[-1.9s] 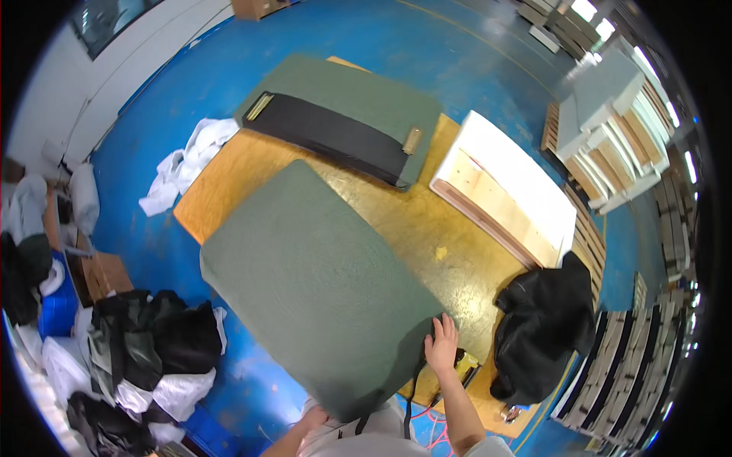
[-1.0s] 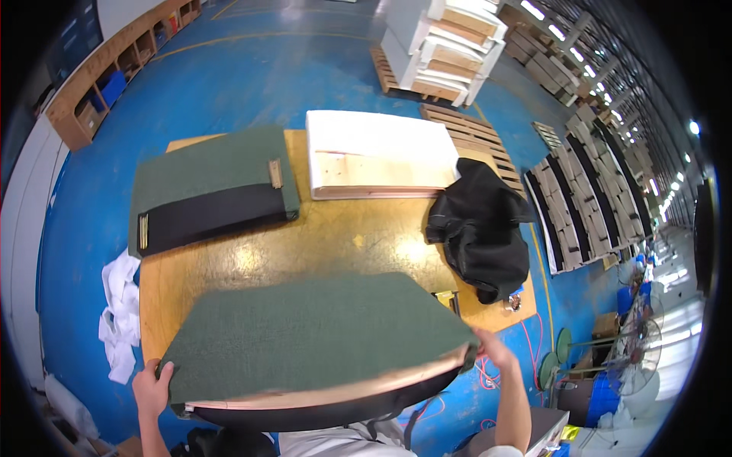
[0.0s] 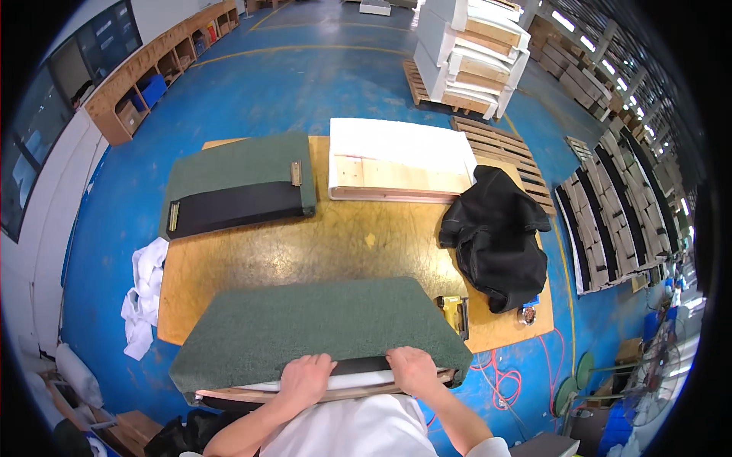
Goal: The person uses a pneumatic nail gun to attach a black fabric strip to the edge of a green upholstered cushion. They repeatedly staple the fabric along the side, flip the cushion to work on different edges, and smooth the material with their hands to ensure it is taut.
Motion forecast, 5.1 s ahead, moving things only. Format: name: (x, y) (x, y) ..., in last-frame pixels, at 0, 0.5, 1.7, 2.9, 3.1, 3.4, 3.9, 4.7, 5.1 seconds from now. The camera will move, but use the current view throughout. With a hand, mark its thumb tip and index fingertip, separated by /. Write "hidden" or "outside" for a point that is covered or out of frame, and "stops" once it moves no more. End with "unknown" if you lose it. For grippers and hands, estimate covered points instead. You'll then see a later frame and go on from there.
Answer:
green upholstered cushion panel: (320, 339) (338, 337) (377, 318) (363, 276) (361, 279) (363, 280) (374, 296) (409, 330) (416, 318)
yellow pneumatic nail gun: (454, 313) (454, 313) (454, 313) (474, 304) (473, 306) (462, 311) (457, 363) (495, 366) (495, 358)
left hand: (334, 369)/(323, 371) (335, 388)/(316, 378) (420, 361)/(445, 352) (424, 292)/(450, 288) (421, 294)/(446, 291) (419, 299)/(437, 298) (353, 343)/(387, 315) (438, 302)/(443, 295) (442, 341)/(470, 320)
right hand: (389, 361)/(391, 359) (414, 365)/(413, 356) (453, 339)/(442, 331) (459, 329)/(461, 331) (458, 331)/(461, 333) (449, 338)/(453, 341) (440, 377)/(444, 375) (477, 373)/(478, 376) (475, 367)/(478, 370)

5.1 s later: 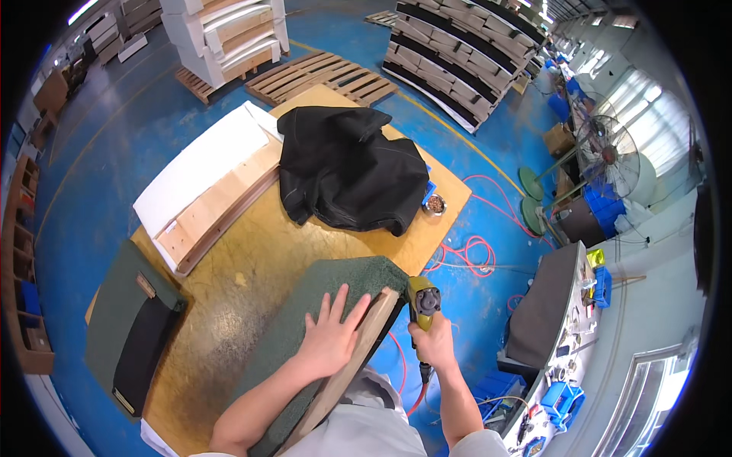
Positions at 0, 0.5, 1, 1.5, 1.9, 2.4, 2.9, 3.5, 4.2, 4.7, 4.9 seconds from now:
green upholstered cushion panel: (315, 343) (309, 343) (305, 348) (305, 343) (301, 348) (313, 327) (304, 331) (300, 335) (299, 338) (307, 352) (319, 328)
yellow pneumatic nail gun: (423, 310) (402, 313) (383, 343) (361, 383) (376, 368) (363, 314) (367, 323) (352, 360) (324, 407) outside (508, 411)
left hand: (357, 338)/(366, 298) (350, 339)/(368, 307) (341, 361)/(352, 338) (329, 381)/(337, 366) (321, 389)/(329, 371) (310, 308)/(306, 289) (323, 360)/(327, 323) (320, 371)/(335, 345) (314, 395)/(320, 384) (367, 393)/(350, 360) (355, 381)/(359, 346)
right hand: (413, 326)/(419, 324) (409, 338)/(414, 333) (398, 370)/(400, 360) (381, 407)/(377, 385) (388, 388)/(387, 371) (384, 323)/(384, 313) (389, 337)/(396, 334) (380, 373)/(390, 366) (361, 416)/(358, 395) (388, 421)/(399, 393) (467, 392)/(468, 377)

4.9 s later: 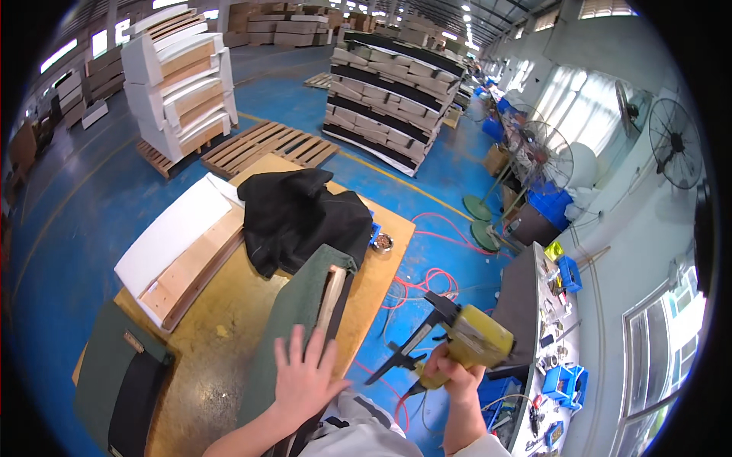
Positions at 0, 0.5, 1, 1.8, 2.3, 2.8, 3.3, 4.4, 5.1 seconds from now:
green upholstered cushion panel: (297, 337) (265, 315) (252, 330) (245, 335) (240, 334) (236, 333) (240, 336) (281, 353) (273, 351)
yellow pneumatic nail gun: (457, 340) (357, 312) (339, 292) stops
pile of black fabric: (303, 219) (303, 219) (300, 225) (267, 220) (271, 219) (242, 202) stops
red and white staple box: hidden hidden hidden hidden (294, 231) (280, 225) (337, 268) (347, 273) (351, 261)
left hand: (338, 381)/(332, 343) (254, 362)/(222, 319) (239, 366)/(199, 338) (227, 369)/(180, 349) (220, 367)/(175, 344) (211, 361)/(168, 342) (211, 361)/(171, 338) (303, 387)/(263, 367) (286, 388)/(247, 361)
right hand: (434, 360)/(432, 350) (348, 327)/(350, 314) (327, 255)/(327, 257) (322, 279)/(319, 280) (278, 228)/(280, 228) (279, 223)/(277, 214) (352, 277)/(347, 275) (348, 263)/(348, 260) (342, 294)/(345, 294)

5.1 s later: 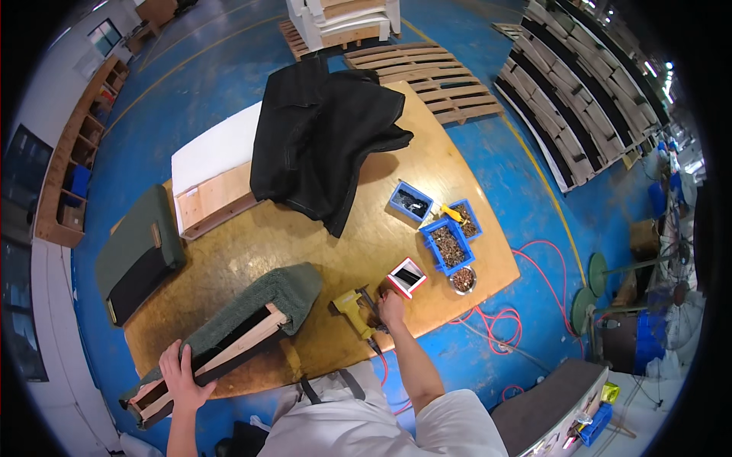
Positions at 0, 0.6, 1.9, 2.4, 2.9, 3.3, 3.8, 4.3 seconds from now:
green upholstered cushion panel: (229, 340) (230, 341) (211, 335) (202, 349) (214, 359) (227, 362) (225, 346) (237, 337)
yellow pneumatic nail gun: (359, 314) (359, 314) (371, 321) (351, 326) (310, 359) (310, 359) (310, 359) (361, 320)
left hand: (214, 379)/(186, 346) (211, 378)/(187, 344) (213, 368)/(187, 329) (221, 377)/(196, 339) (192, 418)/(177, 382) (181, 386)/(197, 366) (211, 351)/(222, 318) (216, 367)/(221, 341)
right hand: (380, 298)/(384, 299) (378, 305)/(374, 305) (378, 327)/(385, 321) (345, 339)/(344, 330) (269, 382)/(255, 358) (274, 373)/(275, 345) (253, 334)/(286, 319) (348, 321)/(360, 309)

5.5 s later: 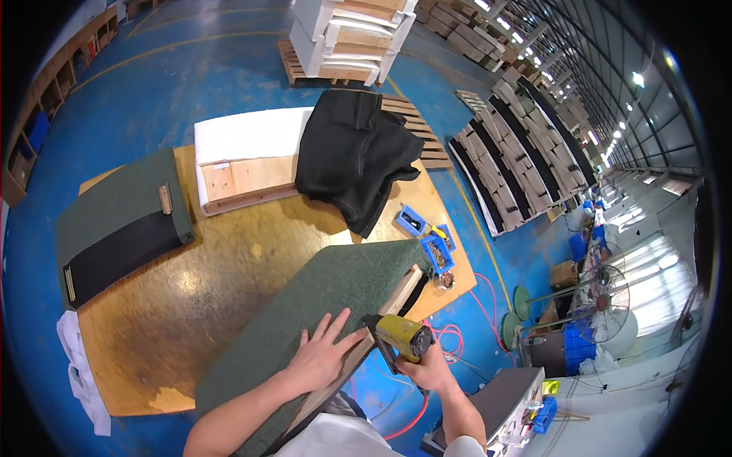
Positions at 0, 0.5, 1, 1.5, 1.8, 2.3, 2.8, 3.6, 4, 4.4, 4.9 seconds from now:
green upholstered cushion panel: (311, 331) (318, 330) (315, 332) (314, 334) (304, 322) (302, 323) (293, 324) (291, 322) (291, 326) (316, 314) (287, 324)
yellow pneumatic nail gun: (398, 338) (389, 353) (366, 388) (360, 401) (371, 333) (371, 307) (362, 326) (336, 365) (322, 391) (346, 379) (325, 365)
left hand: (335, 358)/(364, 332) (331, 368)/(355, 346) (320, 389)/(326, 381) (302, 409)/(311, 398) (308, 349)/(317, 336) (310, 337)/(315, 301) (291, 359)/(299, 321) (280, 375)/(300, 355) (272, 390)/(279, 380) (257, 359)/(270, 355) (256, 404)/(262, 369)
right hand: (397, 363)/(397, 350) (390, 379)/(389, 368) (368, 411)/(367, 394) (359, 421)/(358, 401) (363, 351)/(366, 352) (367, 325)/(383, 319) (356, 350)/(364, 346) (333, 390)/(331, 375) (324, 415)/(321, 402) (335, 408)/(341, 397) (314, 396)/(323, 363)

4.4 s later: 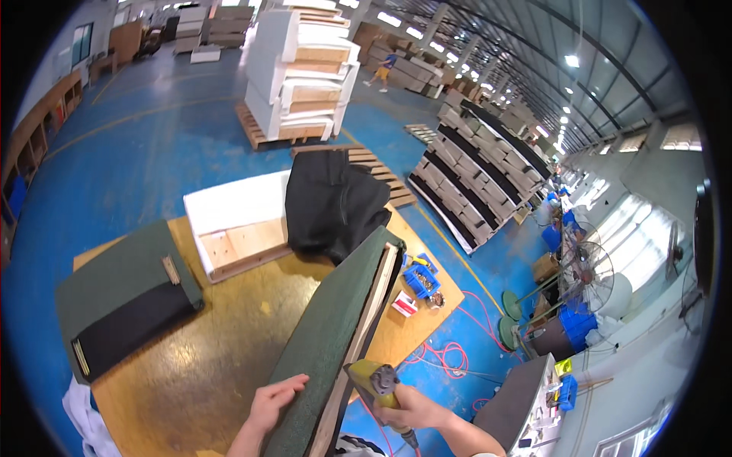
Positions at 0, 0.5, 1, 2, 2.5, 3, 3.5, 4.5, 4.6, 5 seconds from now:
green upholstered cushion panel: (334, 343) (314, 355) (312, 363) (305, 366) (296, 378) (300, 380) (296, 385) (293, 372) (291, 360) (304, 329)
yellow pneumatic nail gun: (375, 386) (353, 380) (360, 419) outside (359, 450) outside outside (404, 406) (383, 392) (361, 347)
left hand: (292, 394)/(304, 387) (304, 431)/(301, 400) (306, 442)/(313, 417) outside outside/(285, 441) outside/(281, 454) outside (233, 448)/(230, 431) (272, 447)/(237, 410) (284, 453)/(243, 416)
right hand: (376, 410)/(376, 402) (355, 407)/(353, 378) (365, 444)/(369, 433) outside outside outside outside (411, 421)/(401, 412) (382, 397)/(379, 393) (345, 366)/(347, 358)

